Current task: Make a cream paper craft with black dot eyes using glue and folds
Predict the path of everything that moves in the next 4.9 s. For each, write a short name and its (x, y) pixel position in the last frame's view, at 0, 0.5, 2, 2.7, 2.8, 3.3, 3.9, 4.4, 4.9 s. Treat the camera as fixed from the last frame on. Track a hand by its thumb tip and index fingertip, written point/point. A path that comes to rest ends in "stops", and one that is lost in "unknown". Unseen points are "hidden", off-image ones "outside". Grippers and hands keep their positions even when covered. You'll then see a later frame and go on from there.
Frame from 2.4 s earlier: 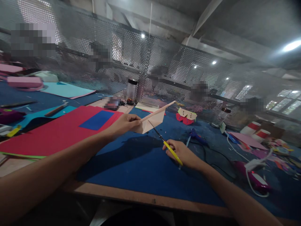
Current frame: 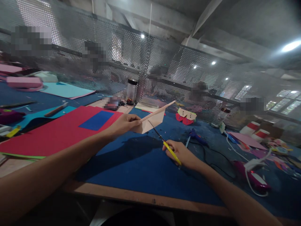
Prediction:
cream folded paper: (153, 120) (153, 120) (151, 133) (149, 152) (149, 150) (150, 148) (149, 154) stops
scissors with yellow and red handles: (164, 143) (164, 143) (169, 125) (167, 124) stops
left hand: (144, 122)/(142, 125) (144, 123)/(142, 126) (144, 131)/(143, 132) (144, 146)/(144, 144) (144, 145)/(143, 144) (145, 143)/(144, 145) (141, 148)/(144, 151) (148, 151)/(148, 155) (149, 152)/(148, 154)
right hand: (167, 153)/(163, 151) (166, 155)/(163, 152) (167, 122)/(168, 120) (152, 167)/(152, 158) (152, 165)/(153, 157) (156, 157)/(156, 153) (154, 158)/(154, 158) (154, 155)/(156, 158) (155, 155)/(158, 159)

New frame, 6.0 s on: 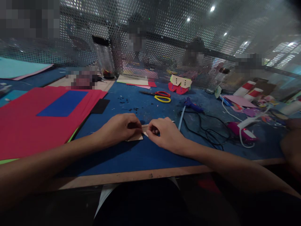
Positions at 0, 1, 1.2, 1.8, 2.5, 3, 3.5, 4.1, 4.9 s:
right hand: (148, 131)/(152, 134) (149, 133)/(153, 136) (149, 133)/(152, 136) (149, 134)/(152, 136) (149, 134)/(151, 136) (149, 134)/(151, 135) (148, 134)/(143, 134) (152, 135)/(146, 137) (154, 134)/(149, 137)

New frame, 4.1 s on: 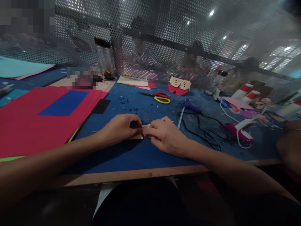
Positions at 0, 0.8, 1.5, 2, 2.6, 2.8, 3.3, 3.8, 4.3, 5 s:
left hand: (140, 129)/(140, 129) (140, 129)/(140, 130) (138, 129)/(140, 128) (140, 129)/(140, 129) (140, 129)/(140, 129) (139, 129)/(140, 129) (139, 129)/(140, 129) (139, 129)/(140, 129) (139, 131)/(138, 132) (138, 136)/(137, 138)

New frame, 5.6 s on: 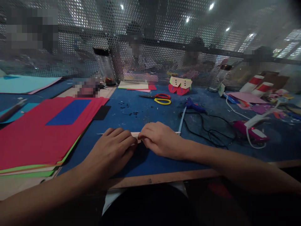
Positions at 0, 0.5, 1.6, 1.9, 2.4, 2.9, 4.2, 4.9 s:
left hand: (134, 144)/(134, 146) (134, 142)/(134, 144) (133, 142)/(136, 142) (133, 145)/(136, 145) (129, 152)/(136, 149) (131, 151)/(137, 148) (132, 152)/(137, 151) (132, 152)/(136, 152)

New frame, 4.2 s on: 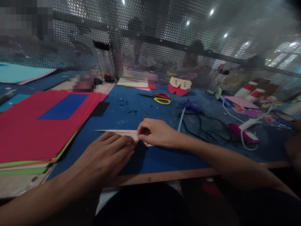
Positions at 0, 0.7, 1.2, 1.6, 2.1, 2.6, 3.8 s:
right hand: (141, 136)/(140, 137) (138, 139)/(137, 136) (140, 137)/(138, 136) (141, 137)/(137, 136) (137, 141)/(137, 136) (142, 136)/(138, 135) (146, 130)/(142, 130)

